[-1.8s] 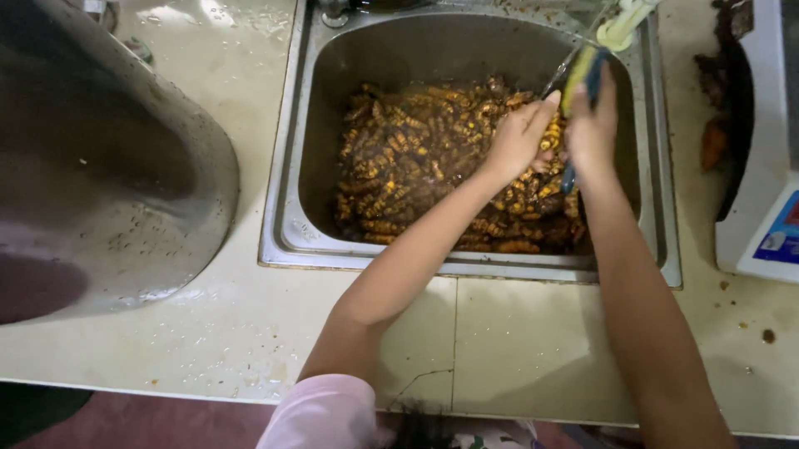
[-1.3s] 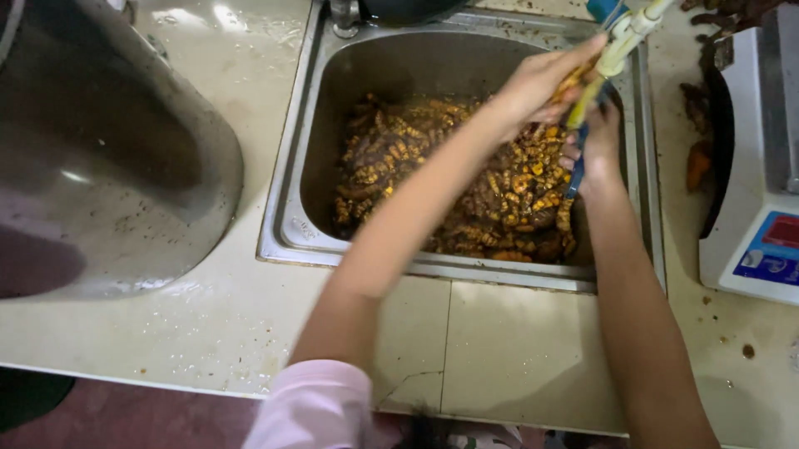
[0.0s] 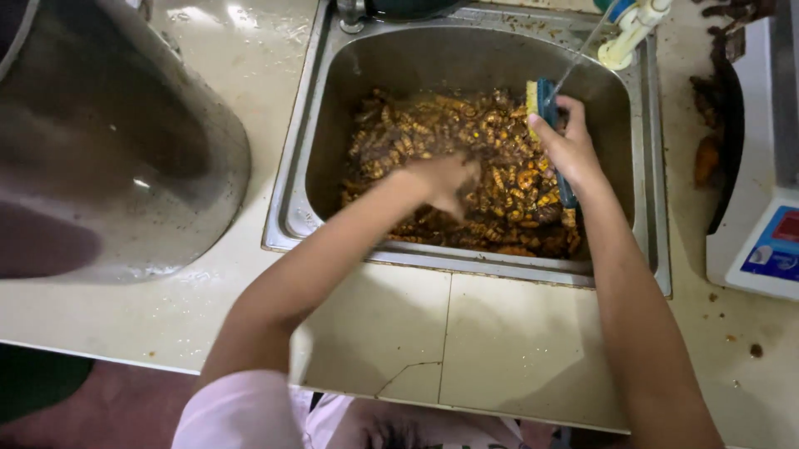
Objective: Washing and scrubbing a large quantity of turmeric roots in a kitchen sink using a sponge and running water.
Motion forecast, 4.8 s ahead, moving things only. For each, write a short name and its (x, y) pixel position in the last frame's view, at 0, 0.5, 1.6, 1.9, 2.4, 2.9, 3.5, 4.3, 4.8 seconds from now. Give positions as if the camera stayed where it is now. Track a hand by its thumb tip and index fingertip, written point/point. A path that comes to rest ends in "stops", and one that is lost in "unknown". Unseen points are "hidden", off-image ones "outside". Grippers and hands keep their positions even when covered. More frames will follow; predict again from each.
blue scrub brush with yellow bristles: (549, 127) (545, 126) (524, 124) (556, 117) (527, 130) (521, 132) (546, 125) (551, 111) (519, 136)
handful of knobby turmeric roots: hidden hidden (500, 129) (520, 137) (512, 141) (501, 112) (514, 115) (519, 111) (500, 110)
left hand: (463, 224)/(476, 173) (453, 235)/(467, 191) (494, 116)/(516, 123) (509, 113)/(516, 122) (519, 112)/(523, 122) (495, 99)/(511, 111) (515, 97)/(504, 100) (507, 89)/(524, 102) (493, 91)/(515, 80)
right hand: (533, 118)/(553, 102) (530, 119)/(552, 109) (514, 112)/(527, 80) (565, 93)/(559, 77) (509, 130)/(516, 90) (512, 126)/(518, 95) (547, 106)/(554, 87) (560, 94)/(554, 75) (508, 134)/(512, 101)

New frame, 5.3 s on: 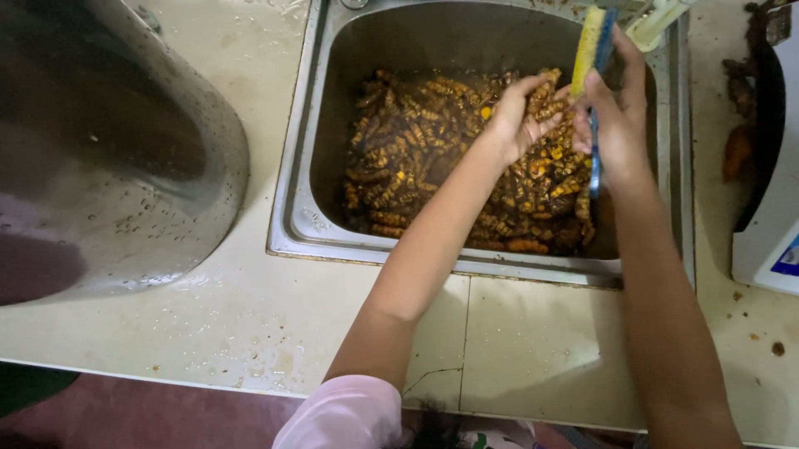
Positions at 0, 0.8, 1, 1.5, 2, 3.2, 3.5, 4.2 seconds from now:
blue scrub brush with yellow bristles: (594, 77) (606, 99) (579, 109) (617, 78) (564, 102) (587, 113) (592, 109) (610, 100)
handful of knobby turmeric roots: (544, 100) (571, 101) (547, 101) (552, 89) (535, 102) (545, 94) (564, 114) (546, 69)
left hand: (544, 78)/(558, 80) (570, 88)/(575, 79) (553, 85)/(569, 81) (550, 65)/(571, 58) (532, 71)/(552, 94) (537, 66)/(540, 62) (564, 88)/(564, 84) (530, 55)/(530, 43)
right hand: (589, 78)/(606, 34) (596, 87)/(615, 53) (561, 110)/(571, 70) (615, 70)/(636, 34) (552, 110)/(554, 64) (575, 115)/(573, 77) (580, 98)/(589, 63) (607, 101)/(607, 55)

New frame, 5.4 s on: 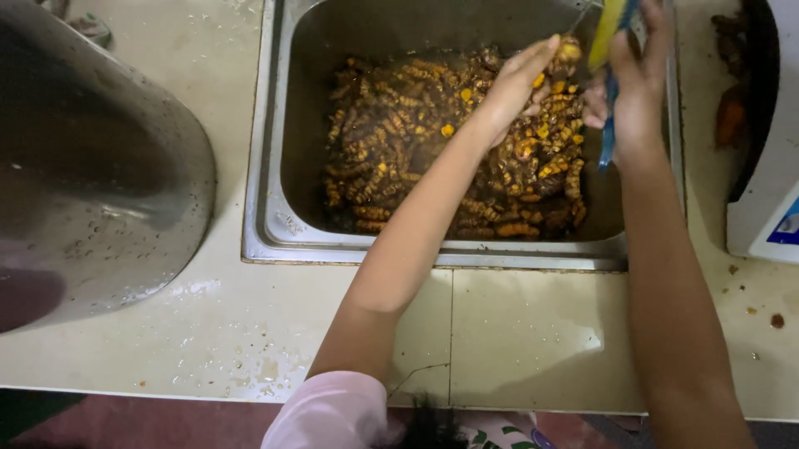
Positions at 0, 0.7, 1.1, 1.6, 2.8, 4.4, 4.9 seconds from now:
blue scrub brush with yellow bristles: (612, 56) (548, 88) (552, 82) (568, 66) (568, 75) (561, 86) (548, 102)
handful of knobby turmeric roots: (557, 65) (519, 70) (523, 69) (509, 53) (538, 75) hidden hidden
left hand: (556, 47)/(565, 39) (511, 40)/(539, 50) (513, 37)/(537, 51) (494, 25)/(506, 22) (539, 51)/(557, 44) outside/(390, 47) unknown
right hand: (618, 37)/(627, 4) (531, 93)/(541, 43) (540, 87)/(547, 38) (566, 63)/(580, 13) (564, 76)/(555, 21) (543, 83)/(558, 42) (529, 109)/(535, 65)

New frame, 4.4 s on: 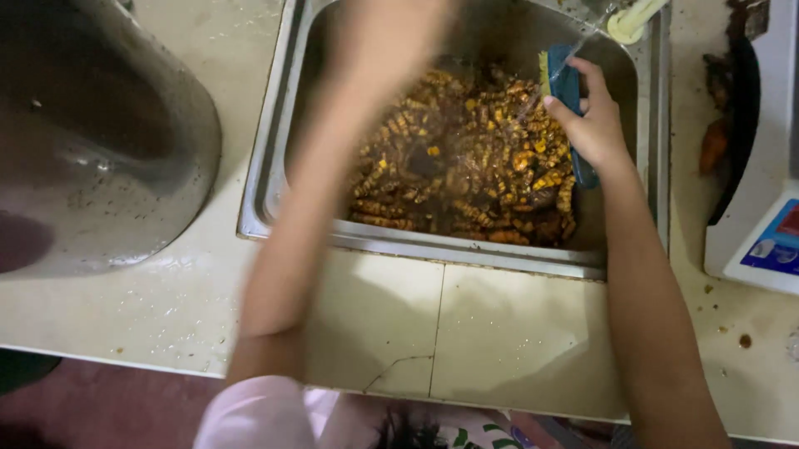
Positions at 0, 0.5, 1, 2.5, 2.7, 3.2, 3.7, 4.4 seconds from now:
blue scrub brush with yellow bristles: (564, 102) (551, 116) (554, 100) (605, 49) (549, 87) (534, 110) (552, 100) (582, 111)
handful of long turmeric roots: hidden hidden hidden (533, 75) (519, 60) (531, 52) (541, 92) (559, 71)
right hand: (547, 97)/(564, 61) (532, 121)/(541, 81) (535, 108)/(552, 61) (599, 68)/(626, 23) (536, 100)/(548, 47) (531, 123)/(534, 73) (556, 125)/(557, 76) (580, 114)/(601, 69)

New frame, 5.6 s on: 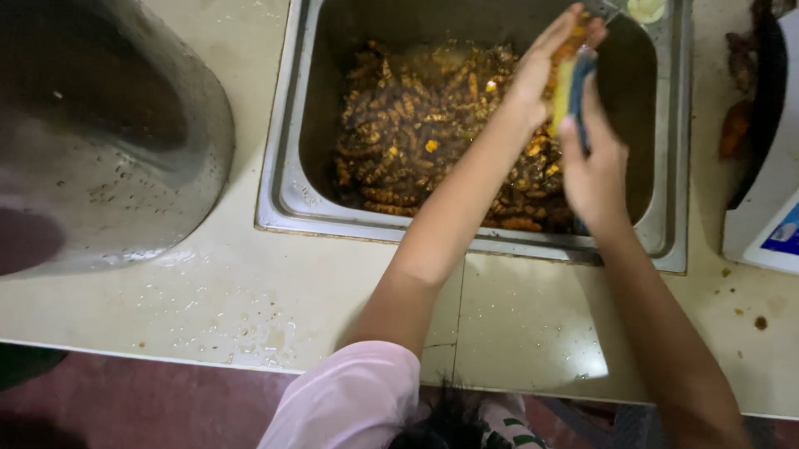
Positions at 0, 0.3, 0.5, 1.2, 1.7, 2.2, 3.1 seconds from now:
blue scrub brush with yellow bristles: (573, 110) (574, 61) (558, 113) (576, 90) (573, 67) (575, 81) (582, 53)
handful of long turmeric roots: (568, 47) (550, 48) (561, 42) (572, 37) (554, 48) (559, 54) (561, 69)
left hand: (571, 20)/(581, 5) (553, 22)/(571, 20) (560, 19)/(597, 23) (565, 24)/(590, 39) (555, 22)/(575, 31) (562, 31)/(575, 32) (566, 46)/(571, 41)
right hand: (569, 115)/(590, 73) (566, 70)/(593, 25) (556, 118)/(576, 72) (572, 99)/(598, 49) (571, 85)/(588, 32) (569, 93)/(587, 36) (572, 69)/(593, 21)

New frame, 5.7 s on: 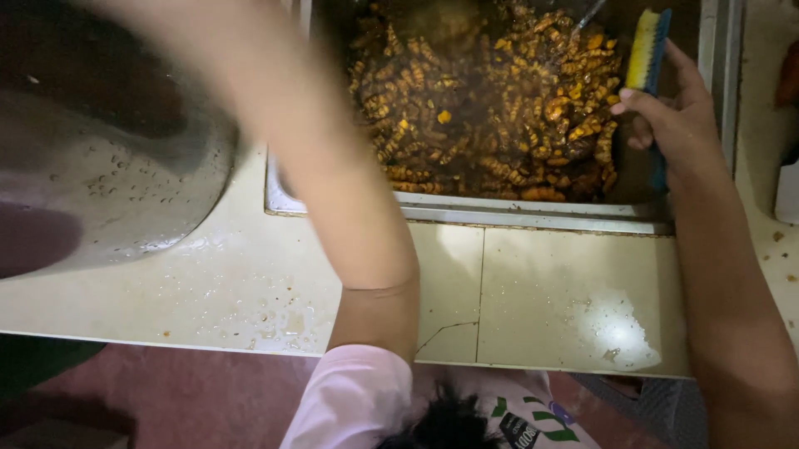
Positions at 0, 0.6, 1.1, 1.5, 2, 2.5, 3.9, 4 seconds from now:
blue scrub brush with yellow bristles: (648, 77) (642, 74) (635, 78) (640, 73) (641, 60) (606, 12) (605, 32) (592, 47)
handful of ridged turmeric roots: hidden hidden (489, 123) (556, 20) (579, 21) (572, 26) outside (562, 2)
right hand: (625, 92)/(659, 38) (621, 91)/(648, 39) (612, 98)/(642, 43) (622, 87)/(647, 39) (620, 82)/(664, 25) (609, 4)/outside (596, 42)/outside (581, 56)/(615, 5)

